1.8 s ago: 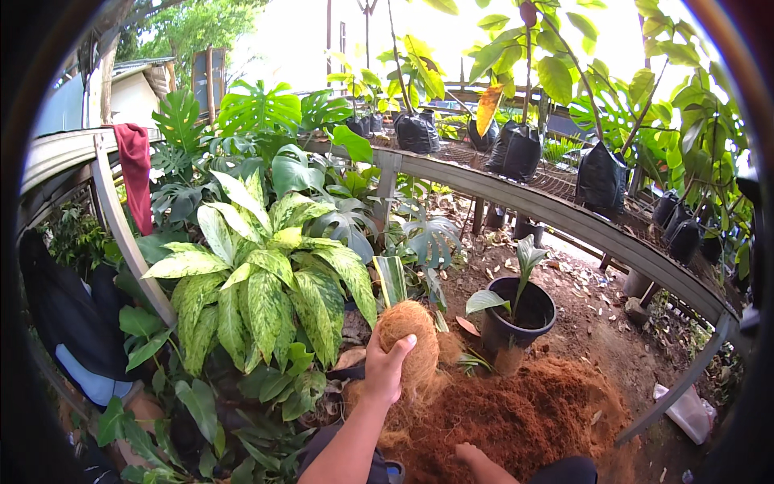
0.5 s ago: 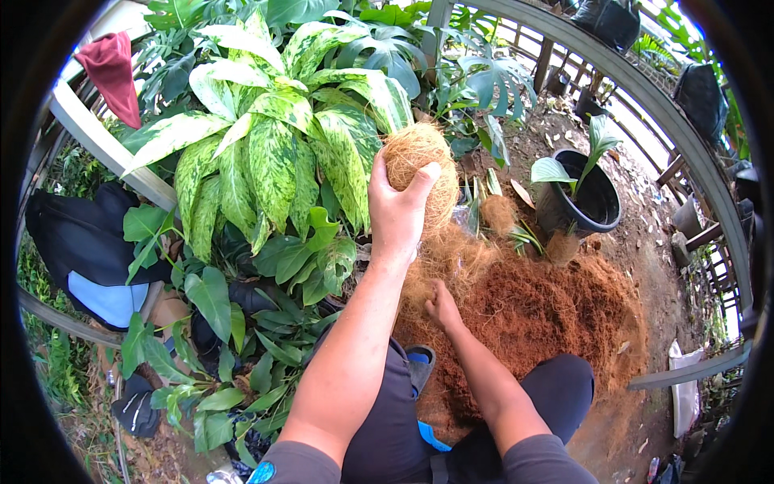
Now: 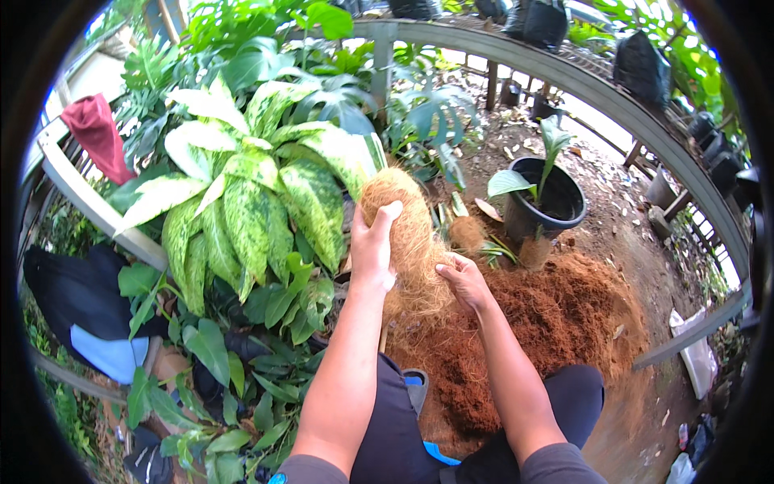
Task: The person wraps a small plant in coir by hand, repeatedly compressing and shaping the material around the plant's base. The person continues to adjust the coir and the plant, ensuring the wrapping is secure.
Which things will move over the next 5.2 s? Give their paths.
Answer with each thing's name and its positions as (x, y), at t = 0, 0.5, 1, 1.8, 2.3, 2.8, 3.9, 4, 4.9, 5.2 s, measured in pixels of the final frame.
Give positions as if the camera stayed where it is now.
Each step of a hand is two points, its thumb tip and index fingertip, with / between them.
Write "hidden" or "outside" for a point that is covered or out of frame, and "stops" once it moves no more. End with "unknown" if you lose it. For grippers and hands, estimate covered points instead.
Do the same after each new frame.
coir-wrapped plant with a striped leaf: (394, 220) (476, 245) (452, 238) (354, 215) (390, 221) (393, 218) (592, 258) (596, 258) (578, 249) (569, 248)
loose tuft of coir fibre: (421, 284) (495, 239) (499, 254) (408, 197) (424, 208) (436, 244) (598, 243) (601, 239) hidden hidden
left hand: (398, 204)/(388, 188) (482, 236)/(483, 209) (438, 225)/(448, 210) (321, 212)/(348, 195) (365, 213)/(383, 202) (376, 214)/(389, 198) (594, 293)/(584, 253) (595, 291)/(581, 248) (569, 267)/(562, 231) (570, 269)/(555, 230)
right hand: (438, 267)/(437, 259) (498, 240)/(494, 227) (520, 260)/(521, 260) (469, 291)/(472, 292) (458, 222)/(454, 203) (456, 230)/(452, 233) (614, 257)/(618, 255) (616, 252)/(624, 258) (590, 281)/(599, 248) (583, 266)/(590, 230)

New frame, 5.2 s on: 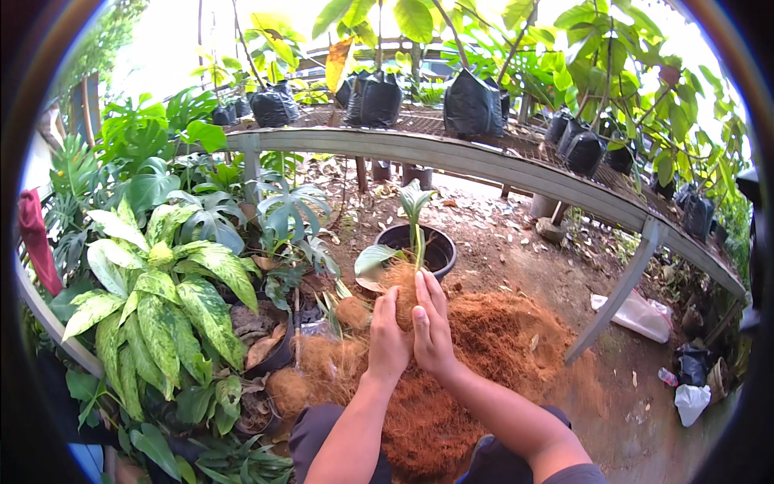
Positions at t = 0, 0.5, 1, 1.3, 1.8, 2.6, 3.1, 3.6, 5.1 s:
coir-wrapped plant with a striped leaf: (405, 296) (399, 302) (393, 317) (392, 316) (390, 308) (410, 304) (382, 320) (383, 328) (435, 343)
left hand: (417, 313)/(392, 286) (414, 320)/(389, 290) (354, 315)/(369, 293) (364, 301)/(341, 296) (386, 308)/(374, 289) (358, 305)/(398, 307) (349, 302)/(372, 299) (373, 329)/(379, 309) (425, 336)/(413, 315)
right hand: (415, 307)/(418, 275) (418, 293)/(409, 275) (408, 298)/(393, 285) (397, 300)/(392, 294) (387, 306)/(408, 278) (396, 301)/(407, 283) (388, 302)/(380, 295) (398, 306)/(388, 298) (446, 315)/(436, 309)

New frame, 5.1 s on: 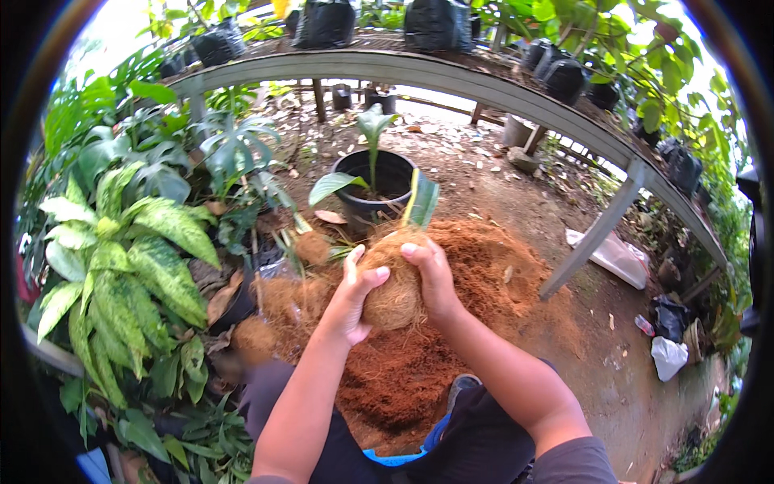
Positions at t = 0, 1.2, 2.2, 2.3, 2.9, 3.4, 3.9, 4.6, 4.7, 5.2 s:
coir-wrapped plant with a striped leaf: (394, 278) (345, 273) (330, 268) (330, 268) (336, 273) (314, 258) (332, 279) (343, 276) (355, 280) (407, 298)
left hand: (380, 270)/(370, 246) (340, 265)/(351, 252) (333, 269)/(336, 243) (330, 270)/(335, 244) (311, 252)/(334, 248) (298, 248)/(310, 238) (308, 256)/(329, 249) (316, 249)/(343, 242) (329, 250)/(358, 246) (384, 264)/(410, 267)
right hand: (403, 245)/(393, 239) (353, 240)/(331, 242) (334, 241)/(320, 225) (334, 241)/(315, 231) (333, 251)/(320, 243) (320, 251)/(338, 200) (320, 263)/(316, 245) (344, 256)/(338, 232) (350, 265)/(352, 240) (405, 284)/(408, 266)

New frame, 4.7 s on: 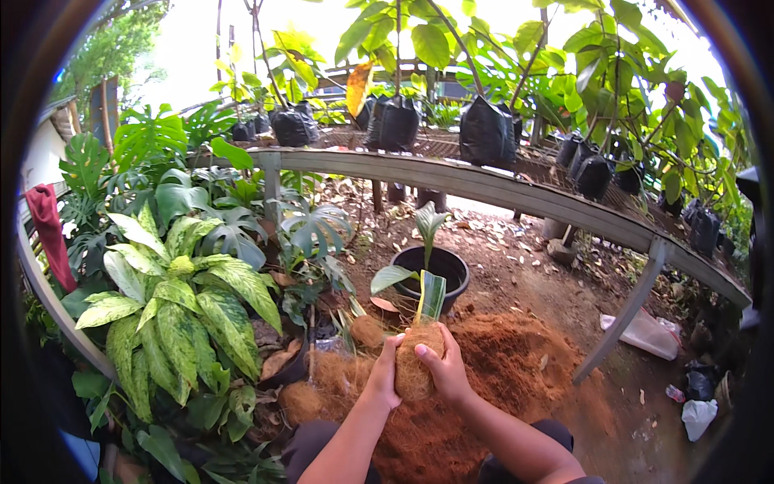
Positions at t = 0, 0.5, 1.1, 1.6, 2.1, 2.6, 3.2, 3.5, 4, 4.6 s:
coir-wrapped plant with a striped leaf: (417, 359) (457, 377) (434, 361) (396, 365) (324, 360) (324, 351) (328, 354) (322, 354) (322, 358) (318, 374)
left hand: (397, 334)/(419, 333) (439, 349)/(460, 353) (442, 361)/(424, 331) (407, 367)/(391, 340) (333, 355)/(311, 340) (334, 348)/(313, 334) (322, 351)/(321, 336) (319, 350)/(315, 340) (319, 355)/(318, 338) (304, 377)/(307, 350)
right hand: (418, 346)/(418, 327) (459, 364)/(461, 350) (434, 348)/(444, 321) (401, 343)/(396, 334) (343, 363)/(343, 333) (342, 373)/(354, 326) (336, 401)/(345, 351) (332, 397)/(338, 348) (330, 404)/(339, 351) (319, 430)/(340, 339)

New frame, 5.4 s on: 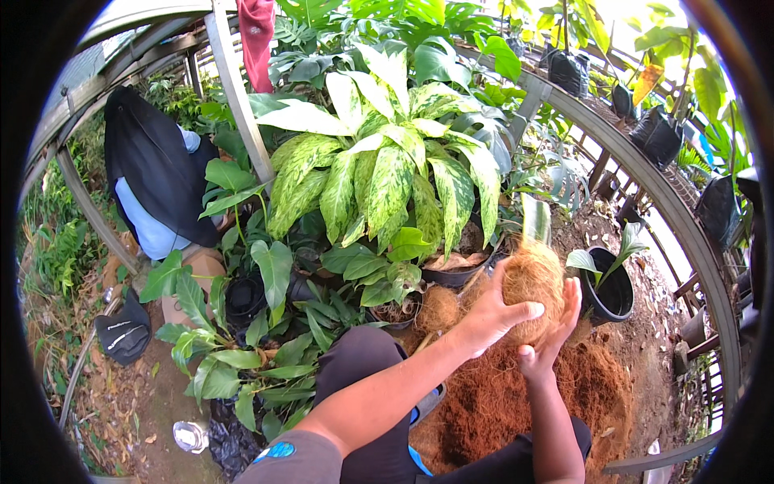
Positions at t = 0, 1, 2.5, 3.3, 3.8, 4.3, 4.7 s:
coir-wrapped plant with a striped leaf: (532, 290) (540, 296) (629, 374) (633, 373) (619, 349) (617, 344) (616, 344)
left hand: (542, 306)/(523, 260) (540, 332)/(531, 271) (619, 342)/(622, 358) (630, 346)/(630, 360) (625, 346)/(622, 337) (619, 337)/(619, 334) (618, 328)/(615, 332)
right hand: (512, 353)/(582, 291) (574, 298)/(569, 261) (650, 371)/(643, 358) (650, 370)/(645, 359) (639, 348)/(631, 335) (636, 342)/(628, 329) (632, 341)/(629, 328)

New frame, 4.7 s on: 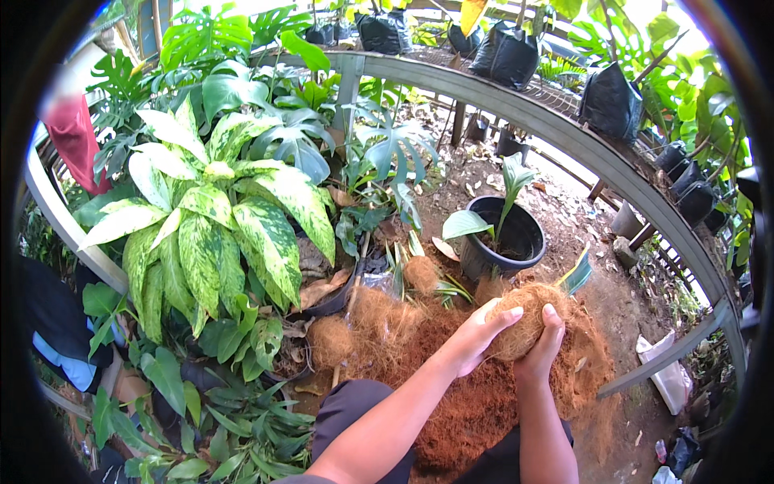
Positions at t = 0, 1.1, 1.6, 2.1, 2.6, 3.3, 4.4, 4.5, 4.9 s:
coir-wrapped plant with a striped leaf: (527, 319) (568, 348) (574, 365) (539, 349) (524, 344) (522, 325) (515, 318) stops
left hand: (519, 308)/(523, 303) (572, 351)/(565, 333) (564, 356)/(568, 346) (505, 311)/(502, 307) (529, 375)/(531, 319) (526, 331)/(519, 307) (521, 328)/(512, 294) (521, 328)/(514, 294) (519, 317)/(502, 288)
right hand: (548, 309)/(539, 292) (629, 340)/(624, 325) (602, 348)/(589, 323) (562, 326)/(555, 320) (541, 323)/(525, 321) (529, 342)/(542, 325) (529, 335)/(537, 299) (532, 330)/(542, 299) (540, 325)/(534, 298)

